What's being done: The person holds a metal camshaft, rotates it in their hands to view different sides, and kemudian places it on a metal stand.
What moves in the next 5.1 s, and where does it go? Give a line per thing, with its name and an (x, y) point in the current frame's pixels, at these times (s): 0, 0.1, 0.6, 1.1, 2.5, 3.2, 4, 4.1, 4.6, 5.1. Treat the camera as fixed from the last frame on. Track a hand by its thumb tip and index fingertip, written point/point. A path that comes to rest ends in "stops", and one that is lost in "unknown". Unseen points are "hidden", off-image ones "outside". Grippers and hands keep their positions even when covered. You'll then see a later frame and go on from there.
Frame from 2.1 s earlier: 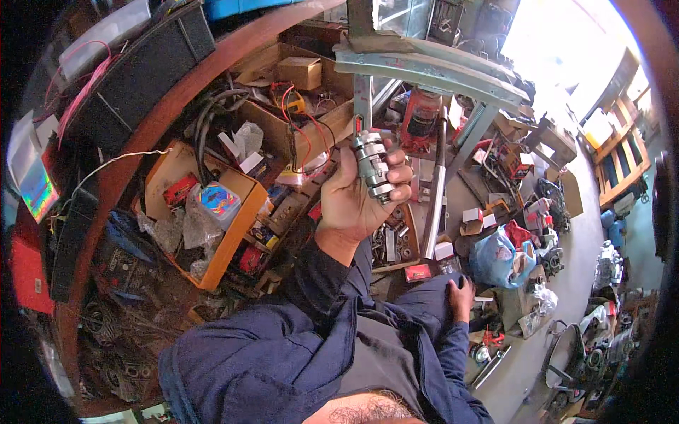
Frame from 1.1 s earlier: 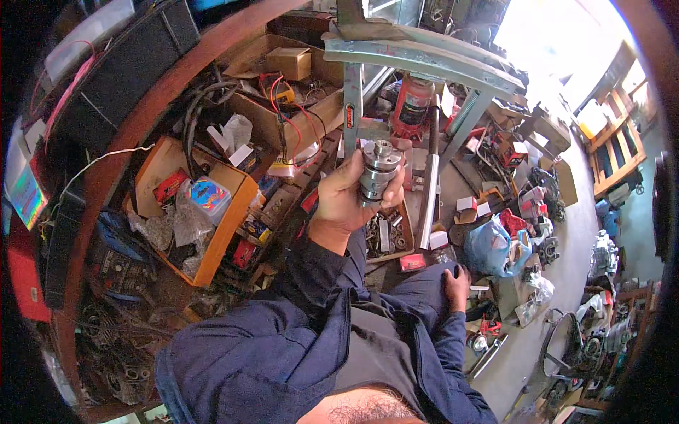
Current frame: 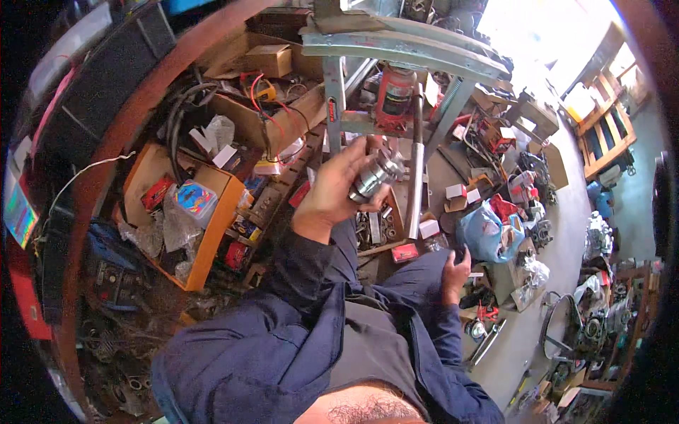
grooved metal camshaft: (376, 176) (387, 194) (421, 196) (396, 180) (398, 184) (402, 192) (380, 173) (378, 171) (370, 162) (360, 167)
left hand: (355, 137)/(387, 145) (372, 146)/(396, 161) (392, 151)/(422, 180) (376, 140)/(410, 163) (376, 136)/(413, 167) (382, 140)/(420, 171) (360, 130)/(402, 148) (358, 128)/(404, 145) (345, 119)/(393, 132) (333, 130)/(378, 138)
right hand: (452, 251)/(463, 244) (452, 240)/(465, 227) (411, 225)/(435, 203) (387, 209)/(415, 193) (382, 216)/(416, 205) (378, 222)/(419, 215) (427, 254)/(441, 244) (422, 253)/(435, 239) (404, 276)/(417, 263) (401, 272)/(413, 260)

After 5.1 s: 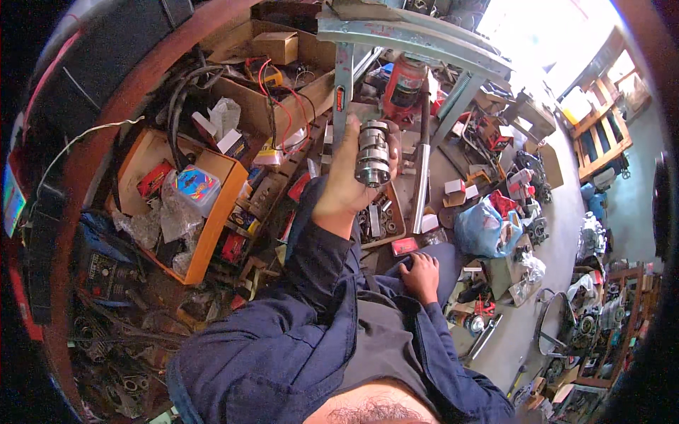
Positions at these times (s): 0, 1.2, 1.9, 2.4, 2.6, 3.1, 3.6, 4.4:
left hand: (348, 116)/(393, 127) (347, 137)/(384, 138) (344, 140)/(377, 143) (347, 142)/(377, 144) (346, 143)/(374, 143) (349, 141)/(379, 144) stops

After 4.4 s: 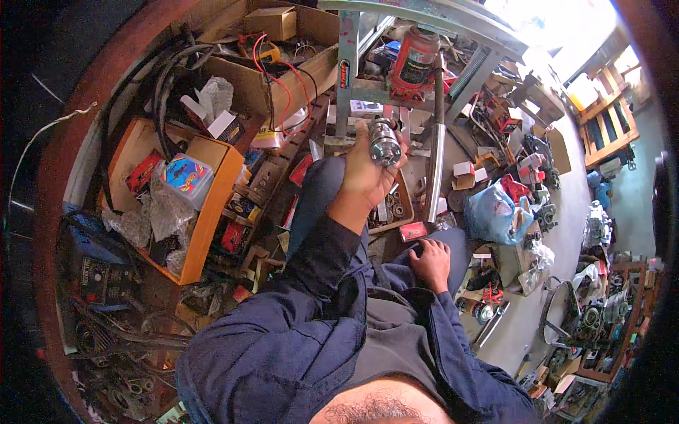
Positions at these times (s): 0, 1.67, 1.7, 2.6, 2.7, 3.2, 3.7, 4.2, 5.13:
grooved metal camshaft: (384, 143) (383, 142) (383, 142) (383, 142) (383, 142) (372, 140) (349, 161) (344, 161) (336, 150)
left hand: (358, 121)/(392, 125) (357, 120)/(389, 125) (357, 120)/(389, 125) (357, 122)/(390, 124) (356, 121)/(389, 123) (348, 119)/(377, 120) (341, 140)/(361, 147) (341, 140)/(358, 152) (339, 133)/(345, 141)
right hand: (412, 251)/(423, 242) (412, 251)/(423, 242) (412, 251)/(423, 241) (412, 251)/(423, 241) (412, 251)/(423, 241) (414, 249)/(423, 239) (450, 255)/(459, 246) (434, 294)/(432, 288) (387, 358)/(383, 368)

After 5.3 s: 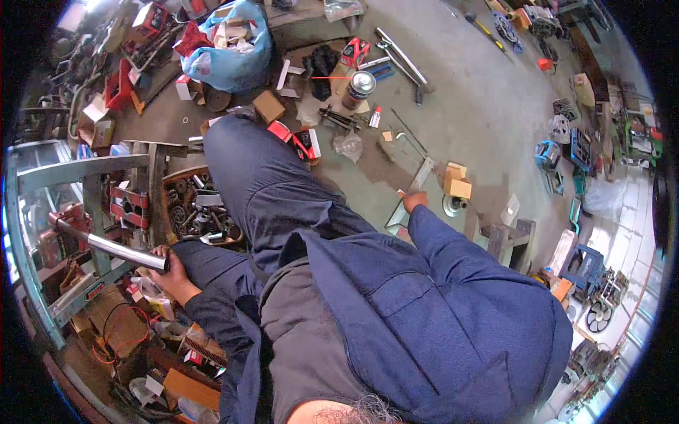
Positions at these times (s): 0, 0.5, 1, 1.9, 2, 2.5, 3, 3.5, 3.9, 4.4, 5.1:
grooved metal camshaft: (160, 262) (166, 258) (163, 255) (165, 263) (166, 261) (164, 264) (161, 267) (194, 276) (235, 304) (158, 354) (187, 285)
left hand: (146, 259)/(150, 252) (147, 261)/(155, 249) (153, 259)/(157, 246) (154, 275)/(153, 262) (154, 274)/(154, 261) (151, 270)/(154, 258) (168, 259)/(148, 261) (176, 260)/(187, 260) (229, 280)/(239, 282) (154, 349)/(164, 346) (179, 283)/(186, 281)
right hand: (400, 191)/(416, 197) (397, 175)/(411, 170) (364, 165)/(365, 160) (275, 157)/(264, 118) (271, 155)/(260, 115) (273, 157)/(264, 140) (299, 206)/(286, 164) (294, 197)/(310, 130) (349, 289)/(389, 204) (455, 400)/(453, 393) (374, 416)/(371, 411)

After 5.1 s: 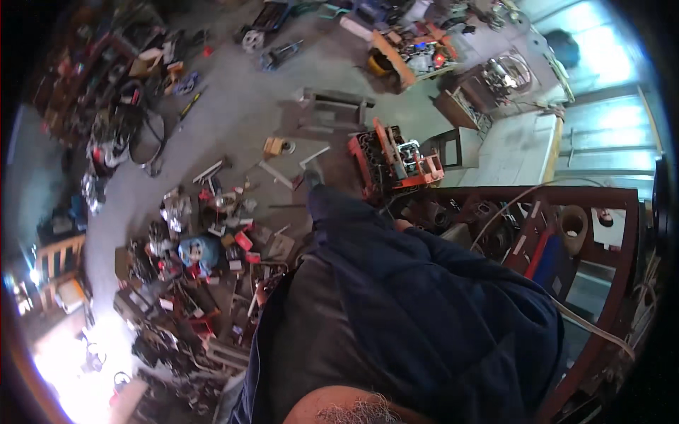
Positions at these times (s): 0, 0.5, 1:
left hand: (268, 283)/(272, 282) (252, 240)/(256, 243) (242, 182)/(245, 188)
right hand: (387, 227)/(390, 226) (371, 185)/(374, 184) (389, 161)/(392, 162)

